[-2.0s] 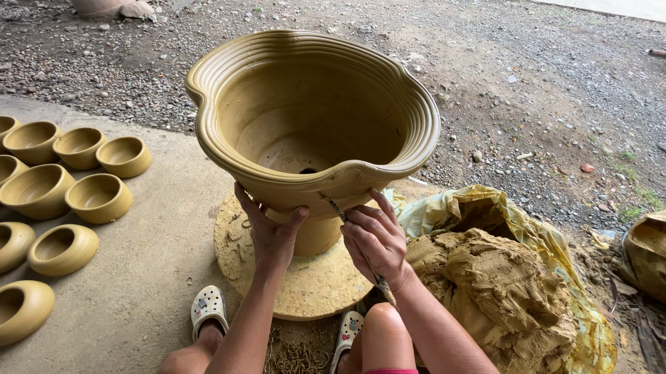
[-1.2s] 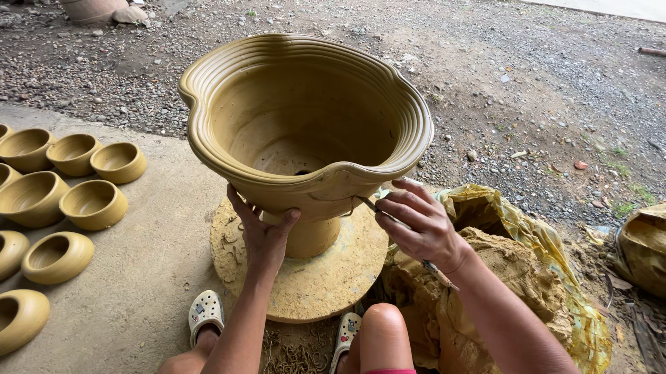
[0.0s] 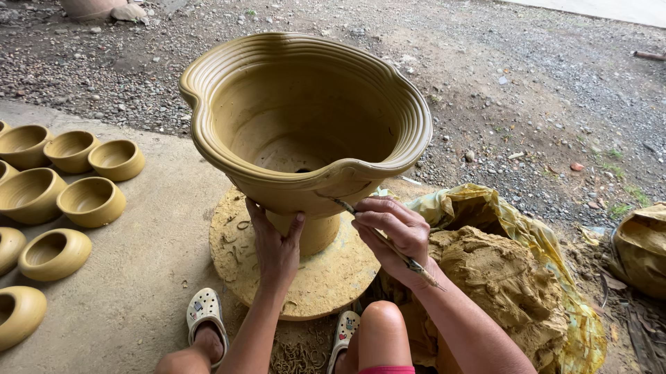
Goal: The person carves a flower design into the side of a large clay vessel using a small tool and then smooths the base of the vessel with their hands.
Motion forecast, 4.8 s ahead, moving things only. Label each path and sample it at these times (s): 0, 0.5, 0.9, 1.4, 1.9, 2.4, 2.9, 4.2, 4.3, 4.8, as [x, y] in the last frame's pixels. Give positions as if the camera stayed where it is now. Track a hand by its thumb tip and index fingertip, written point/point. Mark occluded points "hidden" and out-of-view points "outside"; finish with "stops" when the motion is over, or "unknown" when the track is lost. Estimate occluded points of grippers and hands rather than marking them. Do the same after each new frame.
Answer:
thin carving tool: [385, 241] [380, 236] [411, 236] [392, 273] [375, 247] [374, 257] [371, 262] [321, 303] [320, 302] [341, 288]
left hand: [304, 214]/[247, 193] [300, 214]/[244, 194] [293, 216]/[243, 198] [258, 227]/[267, 225] [279, 216]/[244, 191] [276, 227]/[246, 196] [276, 230]/[247, 197] [291, 259]/[297, 256] [291, 258]/[296, 254] [279, 269]/[295, 274]
right hand: [353, 222]/[358, 218] [355, 215]/[358, 212] [382, 217]/[386, 214] [366, 244]/[371, 247] [363, 220]/[371, 219] [362, 226]/[369, 229] [356, 228]/[364, 231] [328, 313]/[302, 297] [333, 316]/[303, 295] [336, 291]/[332, 263]

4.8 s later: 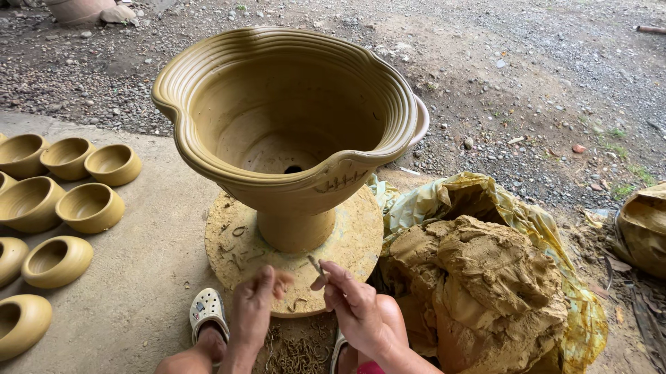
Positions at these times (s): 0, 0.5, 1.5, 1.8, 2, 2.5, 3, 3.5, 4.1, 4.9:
thin carving tool: [333, 286] [350, 275] [352, 231] [350, 228] [344, 234] [342, 234] [352, 238] [364, 227] [357, 224] [353, 243]
left hand: [271, 269]/[288, 273] [270, 228]/[230, 215] [303, 214]/[239, 198] [304, 215]/[239, 199] [303, 213]/[239, 199] [300, 214]/[237, 199] [295, 215]/[236, 197] [309, 209]/[235, 197] [302, 212]/[231, 195] [298, 208]/[228, 196]
right hand: [328, 289]/[323, 262] [345, 270]/[339, 256] [350, 232]/[351, 209] [349, 231]/[349, 209] [344, 231]/[344, 209] [339, 230]/[340, 215] [349, 232]/[346, 217] [365, 226]/[363, 207] [356, 222]/[353, 205] [350, 243]/[349, 228]

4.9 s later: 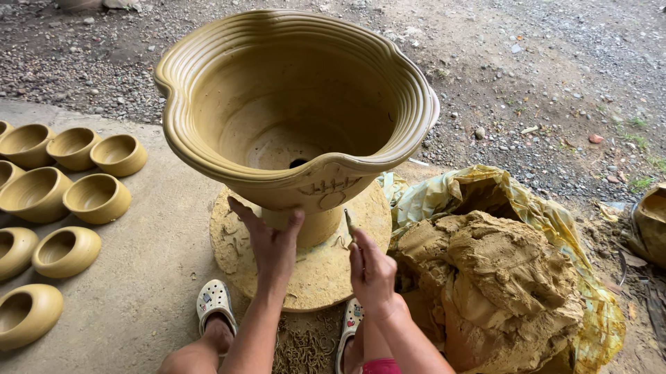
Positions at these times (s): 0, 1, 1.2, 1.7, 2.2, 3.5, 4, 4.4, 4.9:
thin carving tool: [357, 242] [352, 232] [354, 233] [376, 227] [369, 232] [369, 225] [382, 222] [423, 202] [351, 283]
left hand: [299, 207]/[227, 193] [299, 205]/[227, 187] [296, 206]/[225, 183] [292, 207]/[221, 178] [290, 207]/[222, 179] [287, 209]/[221, 180] [285, 209]/[221, 180] [284, 209]/[219, 181] [318, 261]/[315, 251]
right hand: [354, 243]/[353, 227] [349, 229]/[342, 208] [351, 229]/[345, 209] [374, 226]/[366, 208] [366, 232]/[358, 212] [369, 227]/[358, 207] [378, 219]/[363, 202] [415, 195]/[403, 183] [348, 278]/[342, 266]

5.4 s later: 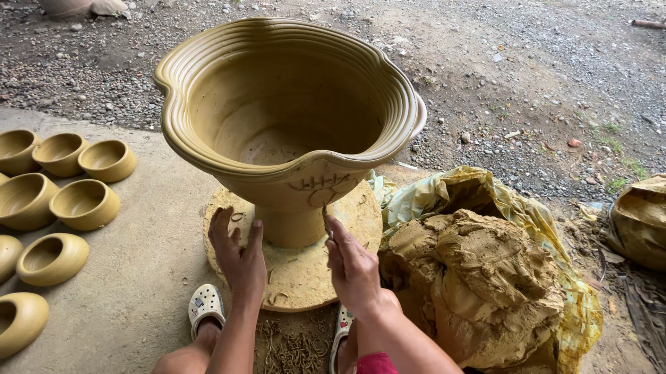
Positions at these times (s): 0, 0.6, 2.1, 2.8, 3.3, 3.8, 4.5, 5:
thin carving tool: [333, 242] [326, 236] [341, 228] [322, 248] [349, 232] [328, 247] [348, 245] [344, 248]
left hand: [257, 222]/[232, 208] [276, 205]/[203, 188] [301, 206]/[219, 187] [302, 203]/[218, 184] [300, 205]/[228, 182] stops
right hand: [330, 238]/[329, 217] [329, 230]/[332, 203] [345, 230]/[348, 202] [320, 244]/[318, 223] [349, 223]/[353, 199] [332, 219]/[339, 199] [350, 224]/[352, 201] [343, 225]/[344, 201]

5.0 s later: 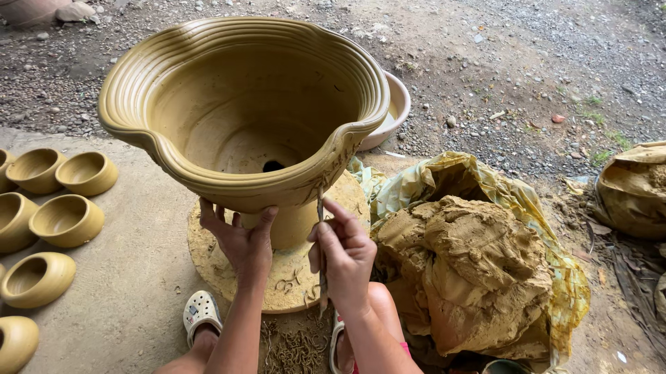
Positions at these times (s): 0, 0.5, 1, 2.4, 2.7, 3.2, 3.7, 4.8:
thin carving tool: [322, 251] [325, 233] [315, 239] [327, 230] [322, 235] [327, 238] [332, 232] [346, 225]
right hand: [319, 228]/[319, 203] [324, 234]/[327, 210] [314, 237]/[312, 211] [327, 228]/[325, 209] [322, 234]/[319, 215] [327, 235]/[322, 214] [334, 235]/[328, 214] [342, 224]/[332, 202]

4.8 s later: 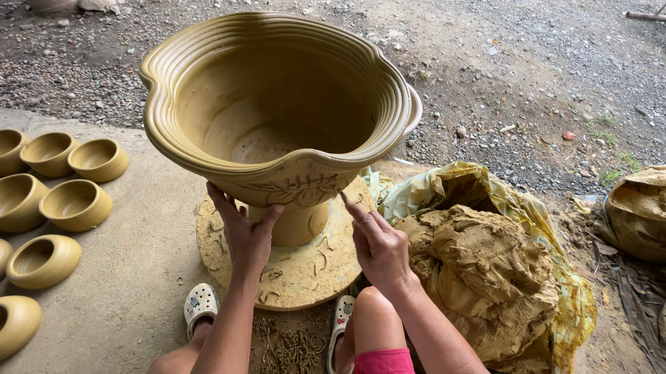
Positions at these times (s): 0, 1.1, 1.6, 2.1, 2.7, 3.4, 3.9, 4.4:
large clay vessel with wavy rim: [276, 116] [277, 118] [278, 120] [273, 121] [264, 116] [258, 116] [274, 117] [274, 119]
thin carving tool: [361, 223] [364, 211] [374, 214] [349, 273] [342, 300] [363, 288] [379, 233] [356, 226]
left hand: [282, 209]/[208, 182] [282, 208]/[207, 182] [279, 208]/[205, 179] [248, 216]/[190, 201] [272, 263]/[271, 267] [269, 295]/[223, 285] [296, 214]/[211, 202] [298, 206]/[215, 197]
right hand: [357, 223]/[350, 200] [363, 219]/[350, 195] [365, 216]/[354, 192] [344, 275]/[341, 260] [339, 300]/[334, 280] [359, 287]/[355, 265] [380, 235]/[381, 216] [354, 225]/[351, 209]

